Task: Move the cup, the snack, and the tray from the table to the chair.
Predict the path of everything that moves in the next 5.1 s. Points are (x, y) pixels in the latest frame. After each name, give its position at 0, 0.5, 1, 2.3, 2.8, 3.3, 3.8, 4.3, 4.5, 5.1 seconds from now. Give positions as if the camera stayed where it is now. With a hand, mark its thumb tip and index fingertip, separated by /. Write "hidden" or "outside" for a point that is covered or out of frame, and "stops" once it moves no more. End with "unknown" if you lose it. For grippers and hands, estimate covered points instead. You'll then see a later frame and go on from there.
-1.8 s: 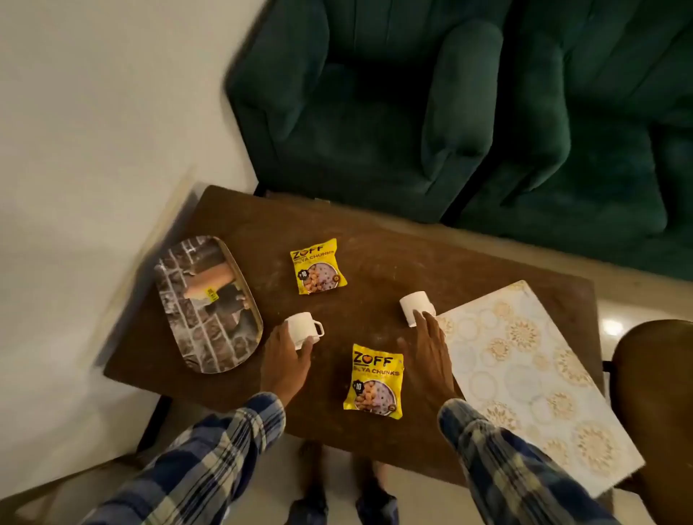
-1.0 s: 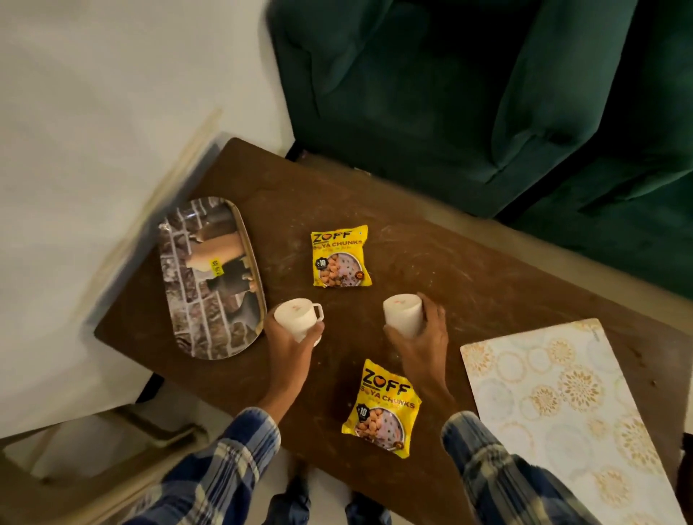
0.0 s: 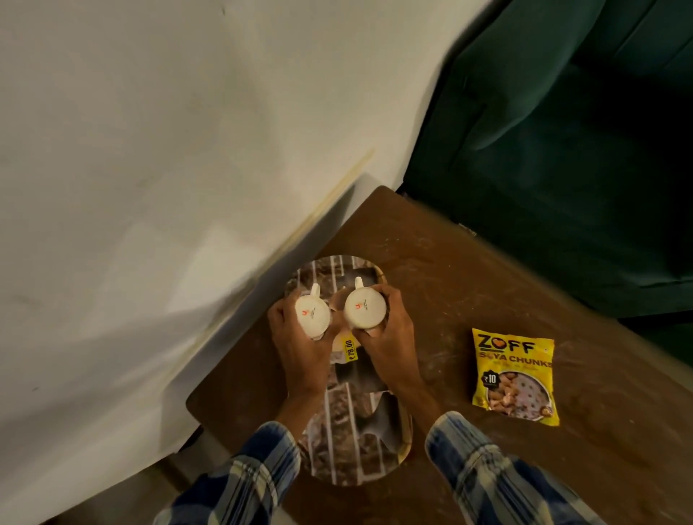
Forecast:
white cup: (312, 315) (313, 303) (311, 302) (311, 302) (311, 302) (311, 302) (311, 302) (361, 319) (492, 367) outside
white cup: (365, 307) (365, 303) (365, 301) (365, 301) (365, 301) (365, 301) (365, 301) (427, 327) (577, 395) outside
yellow ZOFF snack packet: (514, 376) (514, 376) (514, 376) (511, 398) (343, 349) (345, 343) (345, 343) (396, 376) (526, 448) outside
yellow ZOFF snack packet: outside outside outside outside (368, 429) (346, 417) (347, 416) (387, 460) outside outside
oval patterned tray: (348, 370) (348, 370) (348, 370) (348, 370) (348, 370) (348, 370) (344, 363) (389, 393) (502, 457) outside
left hand: (346, 320)/(301, 291) (338, 320)/(299, 287) (388, 410)/(364, 371) (519, 425)/(498, 390) (337, 374)/(335, 350) (339, 366)/(335, 347) (302, 375)/(292, 370) (332, 405)/(328, 390) (432, 464)/(436, 449) outside
right hand: (346, 321)/(370, 290) (348, 314)/(374, 280) (449, 438)/(470, 396) outside (382, 449)/(386, 411) (359, 425)/(358, 397) (388, 382)/(399, 367) (449, 420)/(460, 410) (583, 517)/(601, 504) outside

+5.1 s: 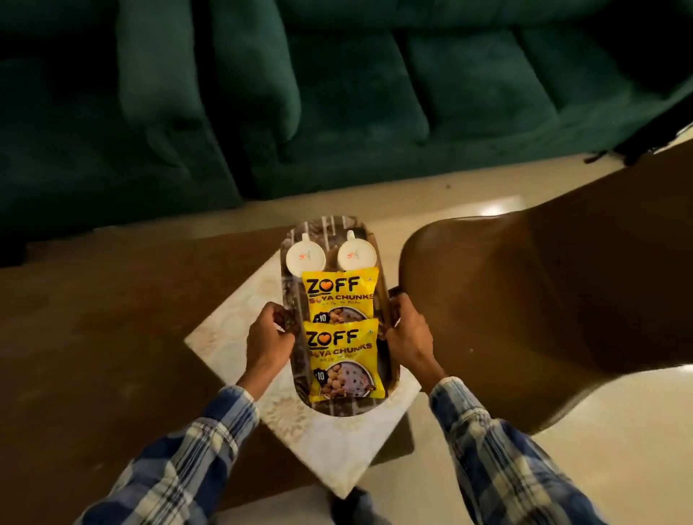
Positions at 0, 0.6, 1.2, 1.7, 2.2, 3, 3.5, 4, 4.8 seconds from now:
white cup: (305, 258) (439, 278) (444, 281) (444, 281) (444, 281) (444, 281) hidden hidden hidden
white cup: (356, 254) (476, 275) (481, 277) (481, 277) (481, 277) (481, 277) (481, 277) hidden hidden
yellow ZOFF snack packet: (340, 298) (468, 306) (478, 305) (478, 305) (478, 305) (478, 305) (478, 305) hidden hidden
yellow ZOFF snack packet: (343, 359) (474, 354) (480, 352) (480, 352) (480, 352) (480, 352) hidden hidden hidden
oval patterned tray: (339, 316) (458, 325) (462, 322) (472, 315) (472, 315) (472, 315) (472, 315) hidden hidden
white placemat with gold circles: (298, 368) (298, 368) (298, 368) (298, 368) (308, 365) (315, 369) (407, 345) (474, 318) (484, 315)
left hand: (290, 334)/(290, 321) (428, 329)/(425, 322) (443, 328)/(430, 320) (285, 377)/(269, 371) (263, 388)/(233, 399) (251, 392)/(227, 383) (340, 332)/(331, 315) (426, 317)/(421, 296) (434, 318)/(415, 283)
right hand: (384, 324)/(389, 311) (500, 330)/(503, 309) (503, 324)/(508, 312) (362, 342)/(359, 324) (337, 325)/(353, 302) (362, 333)/(353, 317) (468, 329)/(466, 311) (537, 312)/(535, 300) (484, 327)/(481, 290)

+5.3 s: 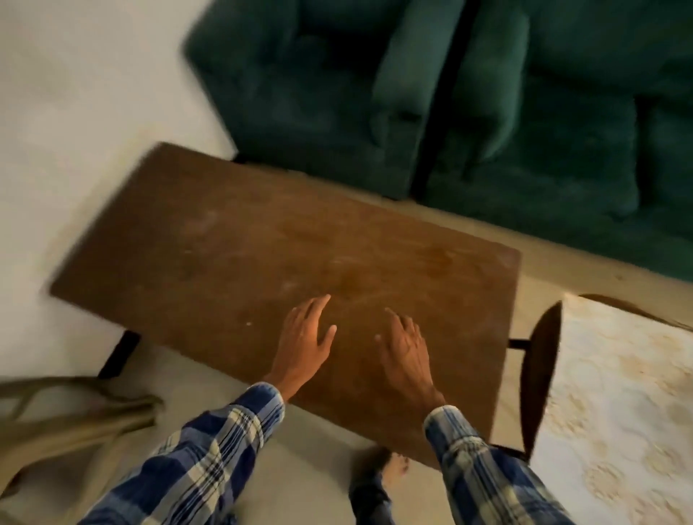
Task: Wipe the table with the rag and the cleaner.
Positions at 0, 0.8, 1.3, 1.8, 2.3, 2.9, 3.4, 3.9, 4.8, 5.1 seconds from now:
white spray bottle with blue and pink nozzle: hidden outside outside outside (39, 311) (142, 224) (127, 244) (98, 300) (37, 284) (59, 249)
red checkered rag: hidden outside outside outside (119, 254) (189, 179) (161, 184) (117, 230) (56, 265) (117, 203)
left hand: (335, 323)/(326, 294) outside outside outside (57, 288)/(52, 283) (151, 201)/(148, 203) (136, 222)/(137, 228) (98, 273)/(103, 280) (51, 271)/(41, 270) (75, 235)/(66, 235)
right hand: (380, 335)/(390, 310) outside outside outside (143, 266)/(130, 251) (206, 188)/(203, 177) (179, 192)/(175, 183) (139, 234)/(129, 226) (94, 273)/(60, 269) (146, 226)/(118, 207)

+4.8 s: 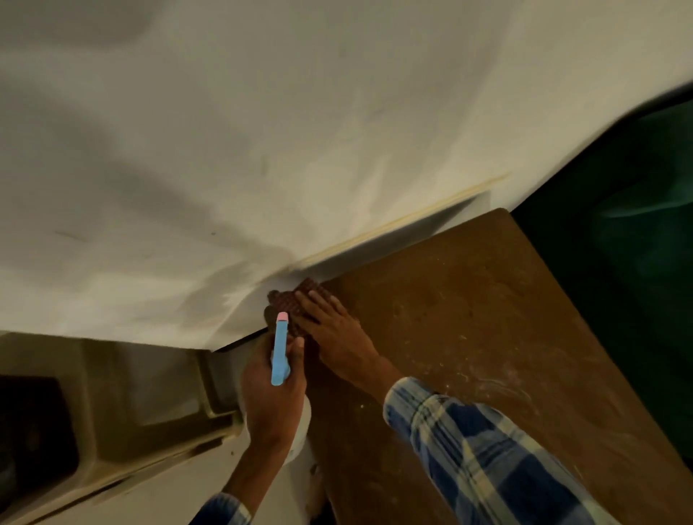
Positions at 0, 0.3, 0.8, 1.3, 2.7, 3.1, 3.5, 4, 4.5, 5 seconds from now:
white spray bottle with blue and pink nozzle: (284, 379) (339, 344) (415, 293) (434, 292) (341, 465) outside outside outside outside (533, 523)
red checkered rag: (297, 305) (413, 277) (477, 240) (514, 257) (449, 339) (560, 421) (455, 387) (325, 463) (544, 434) (635, 440)
left hand: (301, 347)/(297, 352) (359, 317)/(355, 318) (436, 273)/(433, 276) (454, 274)/(453, 272) (363, 413)/(356, 413) (447, 471)/(444, 477) (382, 515)/outside outside (440, 522)/(432, 524) (559, 484)/(541, 474)
right hand: (321, 337)/(294, 306) (414, 319)/(405, 276) (475, 271)/(476, 236) (526, 295)/(519, 256) (456, 375)/(441, 334) (563, 459)/(552, 410) (464, 415)/(450, 376) (367, 466)/(325, 441) (544, 475)/(535, 418) (624, 479)/(622, 428)

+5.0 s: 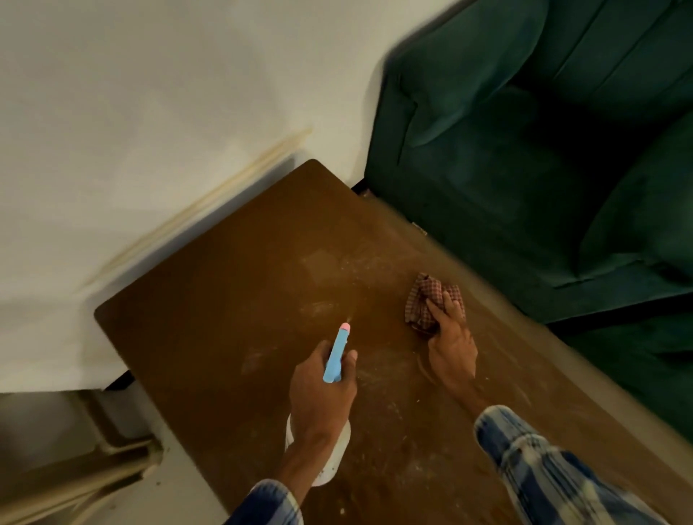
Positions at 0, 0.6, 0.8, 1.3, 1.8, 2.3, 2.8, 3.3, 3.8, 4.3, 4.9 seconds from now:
white spray bottle with blue and pink nozzle: (329, 388) (261, 368) (246, 385) (177, 467) (122, 518) (231, 511) (365, 440) (348, 431) (302, 446) outside outside
red checkered rag: (433, 303) (326, 259) (302, 306) (297, 280) (226, 359) (354, 357) (395, 270) (386, 251) (359, 341) (258, 443) (352, 403)
left hand: (354, 351)/(342, 350) (287, 332)/(276, 330) (272, 346)/(261, 347) (213, 416)/(198, 414) (155, 458)/(141, 465) (262, 454)/(246, 456) (395, 402)/(378, 393) (375, 394)/(363, 384) (321, 396)/(312, 399) (236, 524)/outside outside
right hand: (441, 339)/(432, 300) (331, 285)/(316, 253) (332, 327)/(301, 298) (312, 305)/(291, 272) (245, 384)/(211, 355) (377, 393)/(347, 353) (410, 289)/(389, 264) (403, 269)/(383, 244) (380, 368)/(348, 342) (291, 445)/(242, 447) (380, 442)/(347, 405)

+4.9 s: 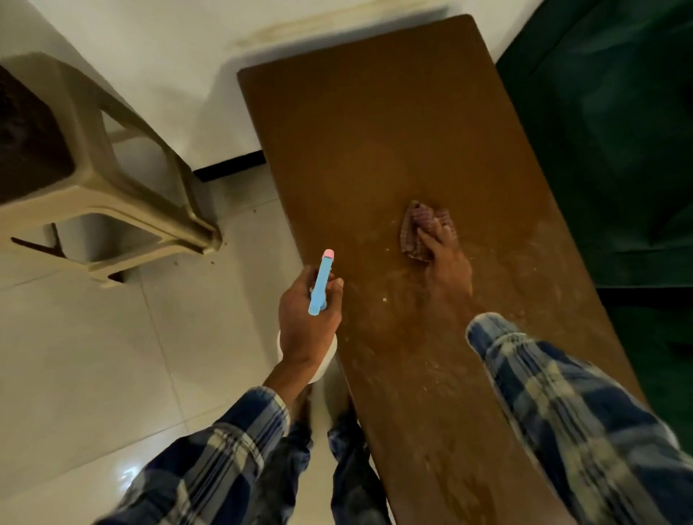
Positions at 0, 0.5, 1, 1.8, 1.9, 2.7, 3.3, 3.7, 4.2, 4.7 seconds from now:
white spray bottle with blue and pink nozzle: (315, 310) (373, 335) (310, 336) (501, 327) (512, 317) (491, 205) (473, 259) (419, 270) (400, 362) (313, 363)
red checkered rag: (426, 231) (478, 245) (348, 290) (568, 343) (571, 332) (575, 233) (564, 340) (439, 257) (457, 340) (405, 307)
left hand: (343, 280)/(333, 273) (401, 309)/(390, 301) (331, 299)/(323, 301) (544, 315)/(527, 307) (555, 309)/(537, 299) (530, 203)/(522, 195) (513, 258)/(502, 251) (458, 267)/(452, 255) (438, 351)/(430, 343) (352, 350)/(342, 338)
right hand: (433, 268)/(420, 231) (484, 281)/(474, 241) (368, 311)/(334, 290) (549, 378)/(566, 339) (552, 363)/(570, 326) (556, 261)/(583, 233) (538, 367)/(562, 344) (422, 277)/(422, 246) (457, 376)/(455, 339) (394, 332)/(399, 296)

